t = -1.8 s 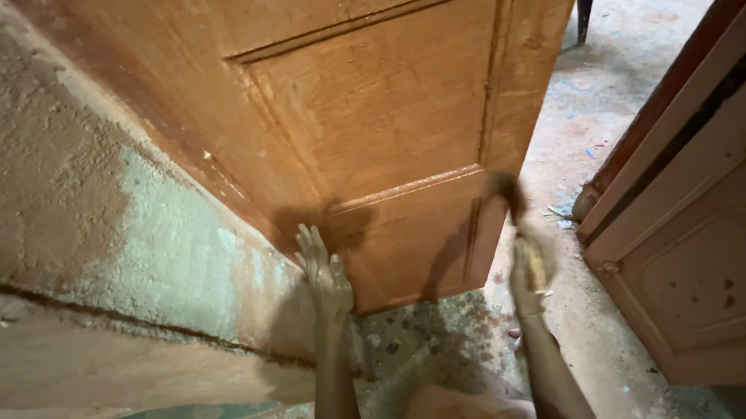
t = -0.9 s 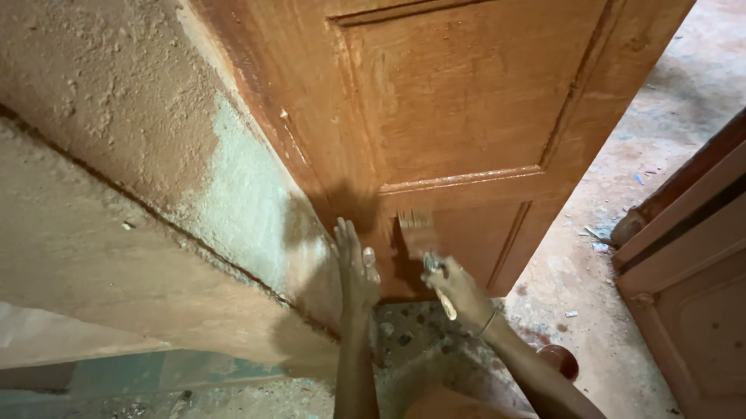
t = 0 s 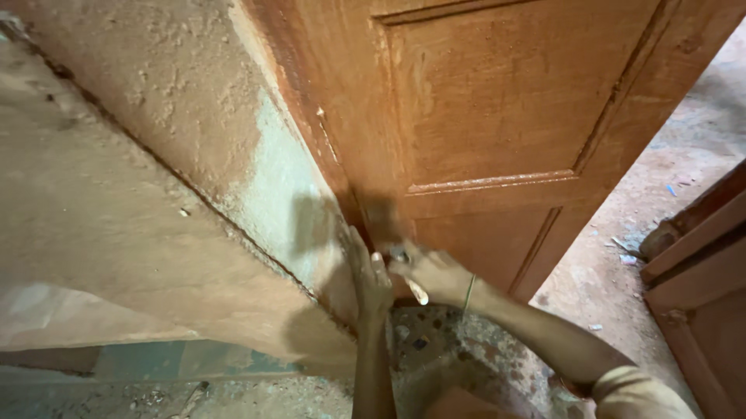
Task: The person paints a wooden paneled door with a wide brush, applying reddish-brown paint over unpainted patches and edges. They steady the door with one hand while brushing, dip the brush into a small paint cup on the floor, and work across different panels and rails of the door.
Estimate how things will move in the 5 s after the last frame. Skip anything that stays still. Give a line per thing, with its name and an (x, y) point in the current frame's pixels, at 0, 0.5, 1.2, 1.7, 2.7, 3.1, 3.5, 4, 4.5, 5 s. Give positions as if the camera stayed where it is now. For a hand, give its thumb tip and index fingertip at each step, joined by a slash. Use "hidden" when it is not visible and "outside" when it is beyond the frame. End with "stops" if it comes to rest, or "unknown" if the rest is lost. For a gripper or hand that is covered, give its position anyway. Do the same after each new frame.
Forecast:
wide paintbrush with pale handle: (395, 249) (391, 121) (381, 183) (401, 271) (594, 221) (698, 179) (596, 243) (702, 178) (603, 275) (448, 262)
left hand: (380, 250)/(354, 223) (379, 254)/(353, 227) (382, 257)/(357, 228) (386, 258)/(360, 229) (423, 230)/(402, 199) (464, 227)/(444, 192) (483, 230)/(463, 194) (479, 227)/(459, 193) (438, 234)/(416, 203) (395, 242)/(368, 215)
right hand: (412, 275)/(394, 265) (400, 151)/(403, 135) (378, 203)/(386, 178) (394, 282)/(388, 270) (584, 234)/(589, 225) (656, 212)/(670, 204) (599, 272)/(587, 259) (684, 221)/(685, 209) (604, 289)/(610, 281) (444, 277)/(444, 270)

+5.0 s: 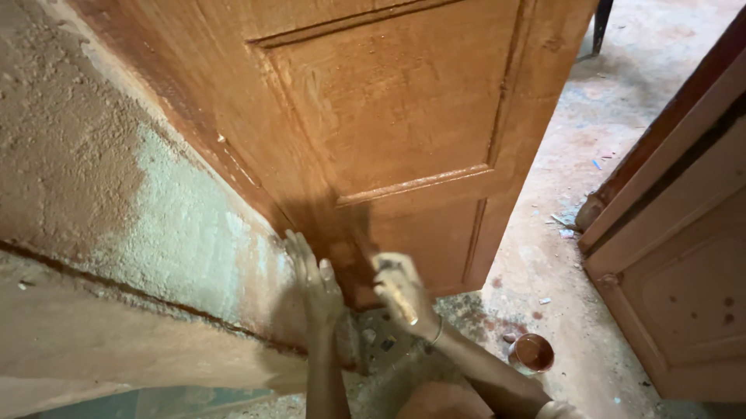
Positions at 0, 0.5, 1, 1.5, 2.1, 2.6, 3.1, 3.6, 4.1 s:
wide paintbrush with pale handle: (381, 270) (570, 232) (379, 284) (519, 250) (459, 269) (452, 262) (560, 183) (385, 245) (351, 141)
left hand: (326, 258)/(297, 234) (341, 249)/(317, 222) (343, 257)/(317, 229) (356, 257)/(332, 230) (365, 258)/(342, 230) (358, 260)/(336, 231) (343, 253)/(316, 225) (332, 249)/(301, 221) (320, 242)/(287, 211)
right hand: (378, 285)/(379, 278) (559, 251)/(562, 244) (379, 298)/(373, 284) (511, 250)/(511, 246) (447, 286)/(443, 266) (455, 281)/(448, 274) (545, 209)/(557, 201) (392, 268)/(384, 257) (357, 190)/(357, 175)

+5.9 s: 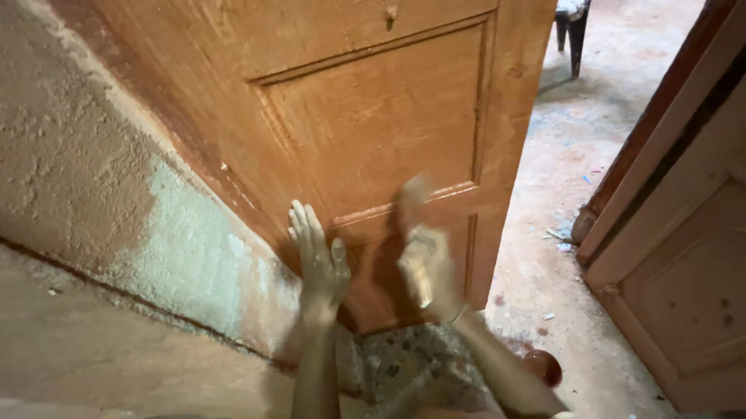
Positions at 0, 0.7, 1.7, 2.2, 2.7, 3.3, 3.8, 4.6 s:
wide paintbrush with pale handle: (415, 236) (526, 224) (447, 230) (480, 173) (402, 191) (381, 294) (318, 148) (267, 132)
left hand: (339, 239)/(306, 207) (341, 234)/(310, 206) (358, 230)/(329, 198) (339, 238)/(307, 208) (331, 243)/(299, 213) (323, 247)/(292, 218) (316, 249)/(283, 220) (294, 270)/(260, 244)
right hand: (414, 244)/(420, 229) (512, 234)/(518, 227) (447, 257)/(447, 251) (465, 198)/(472, 187) (413, 221)/(405, 212) (383, 306)/(377, 299) (346, 196)/(332, 192) (284, 186)/(278, 172)

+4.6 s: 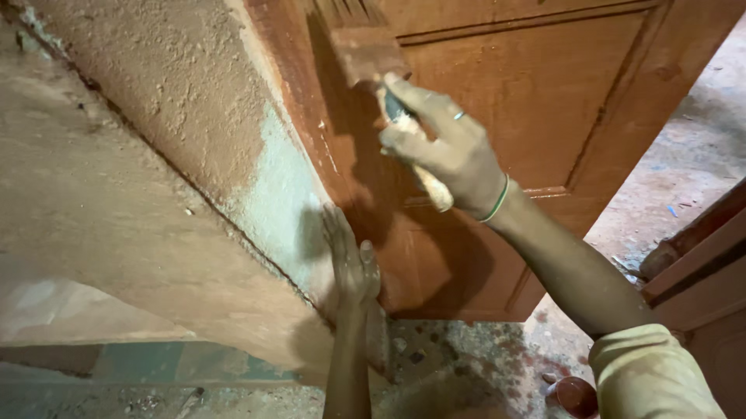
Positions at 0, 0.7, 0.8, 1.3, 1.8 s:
wide paintbrush with pale handle: (390, 95) (414, 219) (436, 171) (443, 285) (715, 212)
left hand: (367, 240)/(338, 208) (365, 244)/(336, 208) (368, 240)/(340, 206) (387, 233)/(360, 201) (404, 232)/(379, 199)
right hand: (393, 154)/(391, 139) (424, 243)/(404, 240) (438, 206)/(435, 194) (451, 301)/(438, 297) (676, 231)/(689, 226)

